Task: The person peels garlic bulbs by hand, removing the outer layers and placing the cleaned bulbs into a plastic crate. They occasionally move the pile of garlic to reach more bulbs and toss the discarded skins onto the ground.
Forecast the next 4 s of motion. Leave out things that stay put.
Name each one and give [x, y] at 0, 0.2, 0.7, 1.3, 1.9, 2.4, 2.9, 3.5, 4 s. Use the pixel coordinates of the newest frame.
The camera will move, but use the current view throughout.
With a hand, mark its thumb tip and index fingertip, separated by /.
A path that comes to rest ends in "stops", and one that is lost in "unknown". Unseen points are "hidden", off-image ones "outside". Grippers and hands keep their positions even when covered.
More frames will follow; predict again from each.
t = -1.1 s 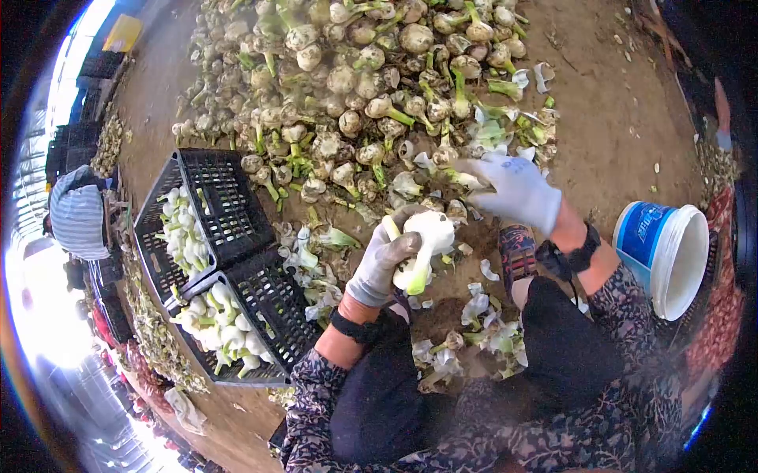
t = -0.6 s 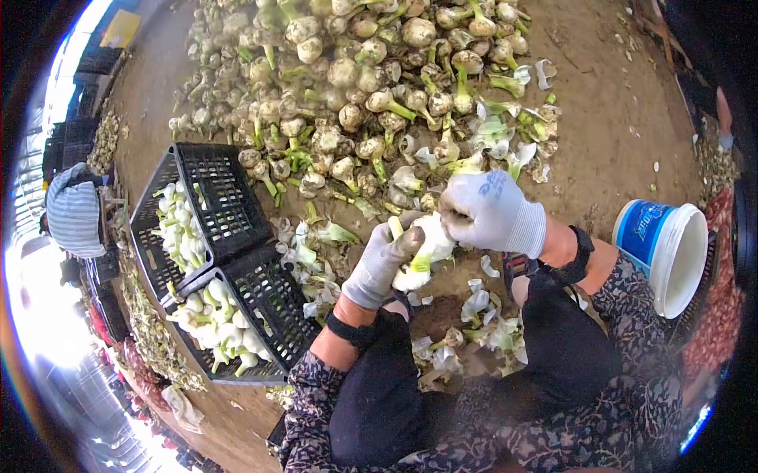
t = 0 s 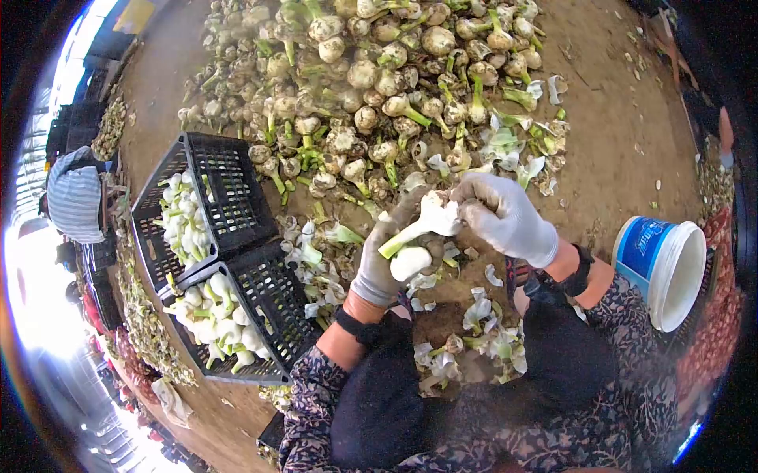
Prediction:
large white garlic bulb with green stem: [438, 215] [446, 224] [459, 235] [454, 235] [455, 228] [439, 229] [292, 259] hidden hidden
small peeled garlic bulb: [410, 263] [416, 279] hidden hidden hidden hidden hidden hidden hidden
left hand: [395, 220]/[424, 198] [433, 243]/[446, 219] [455, 260]/[447, 234] [445, 257]/[434, 247] [433, 250]/[434, 232] [437, 250]/[431, 231] [309, 282]/[294, 272] [345, 237]/[353, 212] [416, 231]/[405, 202]
right hand: [466, 201]/[457, 203] [468, 199]/[460, 205] [513, 167]/[501, 154] [511, 162]/[506, 132] [515, 153]/[515, 139] [502, 172]/[490, 155] [523, 153]/[519, 140] [519, 153]/[523, 147] [494, 202]/[478, 167]

